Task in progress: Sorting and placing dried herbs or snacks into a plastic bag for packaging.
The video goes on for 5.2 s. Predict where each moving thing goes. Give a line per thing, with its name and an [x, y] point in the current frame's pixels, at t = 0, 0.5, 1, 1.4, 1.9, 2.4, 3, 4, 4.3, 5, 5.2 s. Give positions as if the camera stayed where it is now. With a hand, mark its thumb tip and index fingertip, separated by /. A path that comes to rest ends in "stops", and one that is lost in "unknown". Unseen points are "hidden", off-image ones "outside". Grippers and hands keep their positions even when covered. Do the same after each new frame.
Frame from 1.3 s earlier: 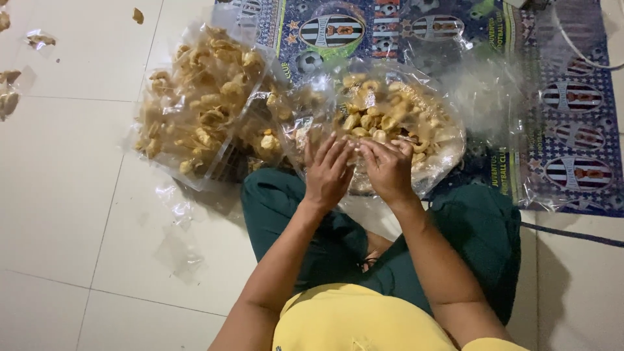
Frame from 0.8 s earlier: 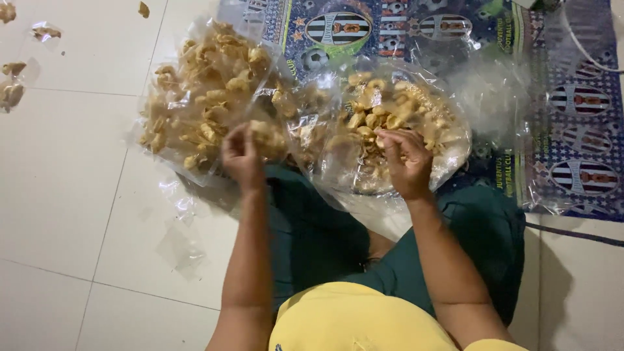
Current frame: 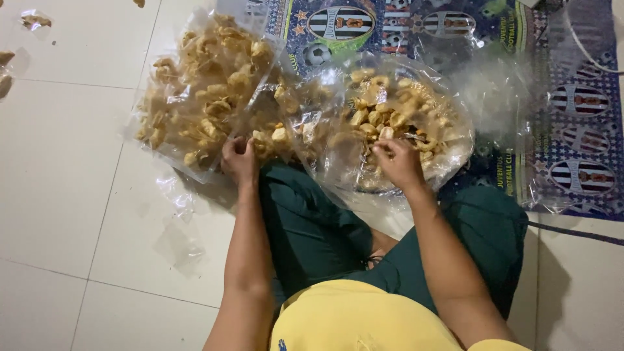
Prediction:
small empty clear plastic bag: [343, 159] [344, 160] [346, 154] [354, 137] [355, 141] [346, 146] [328, 133] [336, 147] [338, 149] [369, 154] [374, 161]
left hand: [250, 140]/[240, 139] [252, 142]/[228, 136] [296, 138]/[293, 135] [356, 185]/[353, 170] [357, 179]/[359, 172] [334, 159]/[333, 155] [317, 154]/[315, 154] [354, 172]/[356, 166] [339, 163]/[339, 158] [369, 184]/[367, 187] [366, 184]/[370, 184]
right hand: [376, 150]/[377, 148] [357, 167]/[370, 151] [357, 157]/[359, 158] [371, 143]/[374, 146] [377, 142]/[375, 147] [359, 155]/[360, 147] [352, 172]/[367, 152] [367, 145]/[353, 140] [353, 163]/[350, 144] [405, 128]/[374, 134] [395, 134]/[391, 130]

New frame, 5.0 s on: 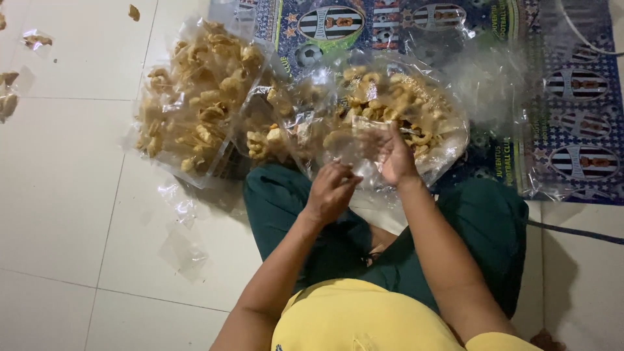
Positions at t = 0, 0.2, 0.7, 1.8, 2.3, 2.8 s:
small empty clear plastic bag: [361, 150] [366, 157] [362, 163] [351, 169] [346, 170] [339, 169]
left hand: [361, 180]/[359, 182] [358, 180]/[362, 180] [348, 152]/[344, 148] [341, 148]/[345, 147] [340, 154]/[340, 150] [336, 147]/[331, 150]
right hand: [395, 121]/[364, 130] [386, 128]/[382, 124] [363, 140]/[367, 140] [347, 151]/[352, 155] [343, 159]/[348, 161] [339, 159]/[340, 153]

